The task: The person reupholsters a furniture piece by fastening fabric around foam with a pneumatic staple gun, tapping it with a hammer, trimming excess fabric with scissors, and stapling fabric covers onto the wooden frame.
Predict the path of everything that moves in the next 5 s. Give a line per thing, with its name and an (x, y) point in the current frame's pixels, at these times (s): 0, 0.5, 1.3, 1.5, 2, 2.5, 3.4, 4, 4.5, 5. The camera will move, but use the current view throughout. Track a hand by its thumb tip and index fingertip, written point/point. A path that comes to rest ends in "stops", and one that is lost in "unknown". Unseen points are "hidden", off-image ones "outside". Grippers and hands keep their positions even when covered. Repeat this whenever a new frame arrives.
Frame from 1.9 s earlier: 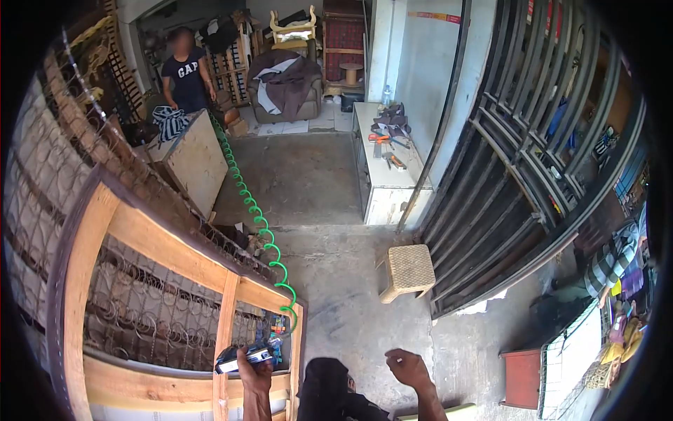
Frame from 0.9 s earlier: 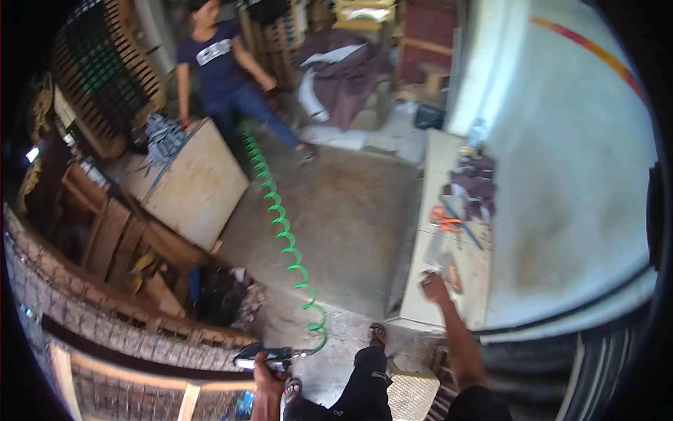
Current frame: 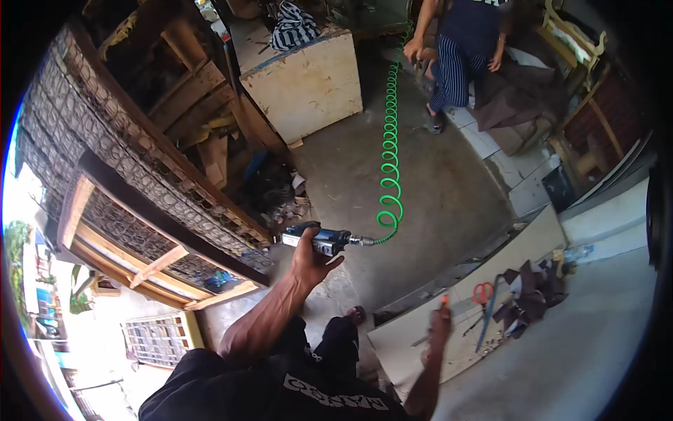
blue pneumatic staple gun: (316, 240) (321, 243) (287, 239) (278, 200) (267, 154) (289, 125) (282, 39) (201, 79) (134, 143) (127, 291)
green coiled air hose: (390, 168) (416, 150) (339, 161) (310, 106) (254, 92) (296, 58) (304, 6) (250, 19) (173, 88) (142, 301)
small orange staple box: (445, 302) (366, 291) (437, 355) stops
left hand: (316, 231)/(327, 234) (327, 228)/(335, 229) (296, 268)/(297, 270) (272, 239)/(278, 232) (228, 192)/(238, 187) (262, 157)/(269, 165) (256, 54)/(252, 56) (183, 61)/(174, 65) (84, 163)/(95, 160) (210, 379)/(212, 373)
right hand: (435, 309)/(438, 308) (354, 306)/(365, 287) (348, 250)/(349, 243) (286, 198)/(284, 202) (290, 143)/(279, 146) (301, 108)/(294, 116) (286, 35)/(281, 42) (211, 64)/(202, 76) (132, 125)/(132, 131) (127, 289)/(130, 288)

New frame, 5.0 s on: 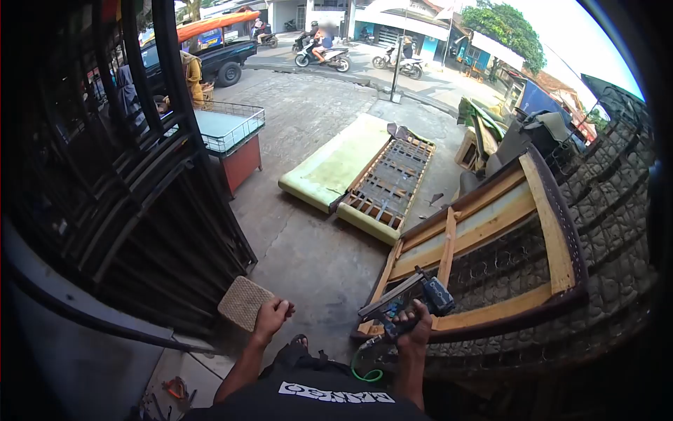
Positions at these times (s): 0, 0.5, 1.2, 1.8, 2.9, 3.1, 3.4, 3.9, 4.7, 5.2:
blue pneumatic staple gun: (415, 298) (370, 153) (387, 80) (407, 66) (417, 74) (422, 81) (425, 96) (409, 126) (393, 134) (391, 135)
green coiled air hose: (364, 368) (340, 194) (371, 96) (399, 72) (418, 73) (422, 76) (423, 90) (413, 127) hidden hidden
left hand: (287, 302)/(293, 305) (307, 186)/(308, 192) (307, 182)/(308, 185) (330, 110)/(331, 112) (360, 104)/(360, 106) (369, 107)/(370, 108) (386, 111)/(386, 113) (390, 130)/(387, 133) stops
right hand: (417, 300)/(415, 306) (368, 155)/(368, 158) (385, 82)/(385, 83) (405, 67)/(406, 68) (416, 74)/(416, 75) (421, 81)/(422, 82) (424, 96)/(424, 97) (408, 126)/(409, 128) (395, 134)/(394, 135) (394, 134)/(394, 135)

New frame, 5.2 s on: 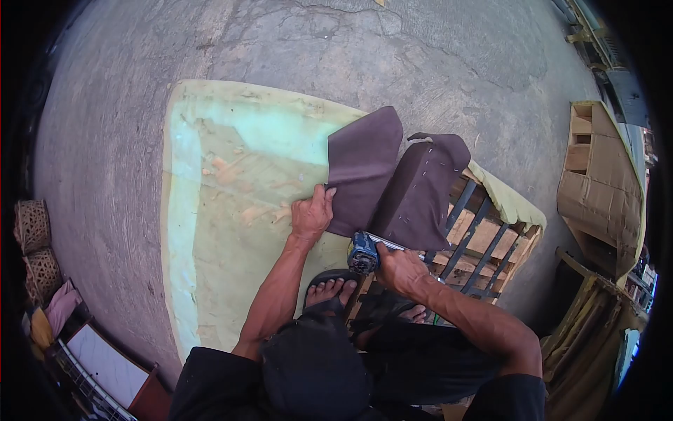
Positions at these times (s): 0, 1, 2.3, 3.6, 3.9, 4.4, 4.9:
blue pneumatic staple gun: (366, 253) (373, 236) (379, 231) (399, 228) (526, 222) (484, 158) (435, 148)
green coiled air hose: hidden (432, 314) (432, 311) (434, 323) (499, 330) (515, 308) (484, 237)
left hand: (332, 191)/(324, 200) (329, 189)/(322, 196) (329, 189)/(322, 197) (329, 193)/(322, 199) (331, 184)/(322, 178) (384, 121)/(369, 123) (378, 115)/(366, 122)
right hand: (381, 269)/(383, 250) (384, 260)/(387, 228) (392, 251)/(394, 229) (402, 250)/(409, 236) (521, 225)/(519, 229) (487, 179)/(489, 174) (434, 163)/(439, 161)

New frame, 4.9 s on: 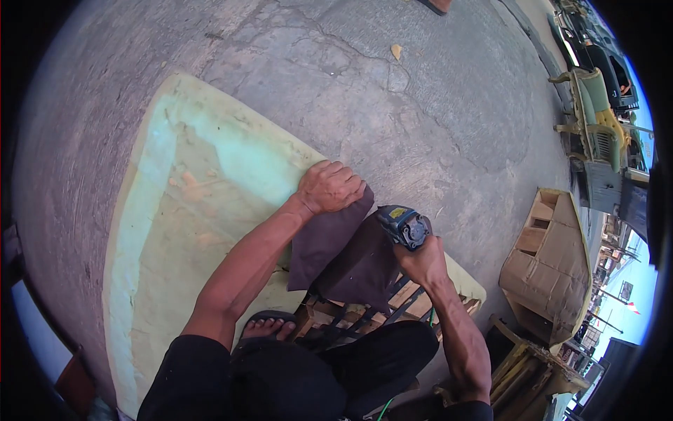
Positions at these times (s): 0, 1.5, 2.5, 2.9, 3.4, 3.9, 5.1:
blue pneumatic staple gun: (405, 228) (380, 229) (370, 251) (376, 261) (363, 248) (366, 254) (354, 269)
green coiled air hose: (429, 317) (359, 404) (363, 410) (367, 419) hidden hidden hidden
left hand: (361, 182)/(348, 186) (362, 183)/(349, 186) (361, 187)/(350, 187) (307, 227)/(288, 215) (303, 221)/(292, 216) stops
right hand: (400, 244)/(404, 240) (376, 246)/(381, 232) (370, 269)/(375, 252) (370, 280)/(376, 262) (361, 267)/(367, 254) (362, 273)/(366, 258) (349, 284)/(355, 269)

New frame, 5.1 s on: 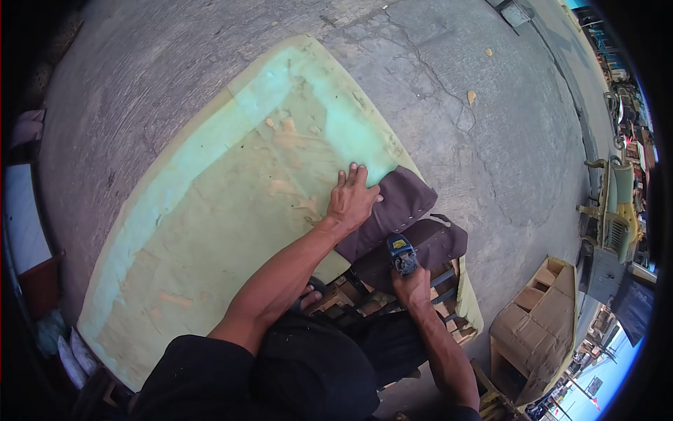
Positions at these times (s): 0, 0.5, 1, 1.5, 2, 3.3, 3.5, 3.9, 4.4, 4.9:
blue pneumatic staple gun: (403, 256) (402, 260) (397, 259) (391, 265) (388, 260) (487, 250) (476, 229) (469, 219) (452, 219) (436, 226)
green coiled air hose: hidden hidden hidden hidden hidden (475, 341) (478, 314) (479, 290) hidden hidden
brown fabric piece: (391, 210) (390, 211) (392, 210) (391, 212) (392, 212) (398, 222) (405, 218) stops
left hand: (380, 198)/(372, 192) (380, 198)/(372, 192) (380, 197)/(372, 192) (379, 197)/(372, 193) (382, 197)/(374, 191) (433, 201)/(435, 197) (435, 199)/(433, 193) stops
right hand: (395, 267)/(402, 257) (395, 273)/(399, 271) (391, 272)/(396, 263) (387, 280)/(394, 266) (385, 275)/(394, 263) (484, 259)/(480, 271) (474, 242)/(470, 247) (467, 228)/(464, 232) (451, 230)/(450, 230) (437, 244)/(445, 229)

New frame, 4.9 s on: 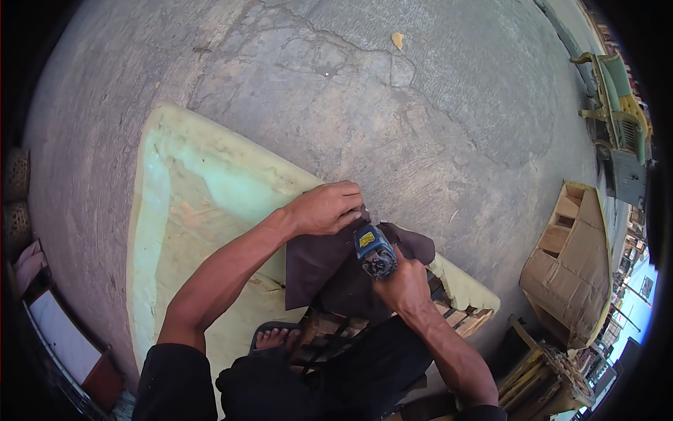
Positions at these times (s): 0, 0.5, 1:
blue pneumatic staple gun: (374, 252) (427, 289) (426, 356)
brown fabric piece: (319, 259) (318, 265) (321, 276)
left hand: (358, 219)/(353, 211) (358, 221)/(352, 213) (366, 235)/(365, 221)
right hand: (378, 275)/(388, 250) (417, 303)/(415, 302) (413, 366)/(434, 357)

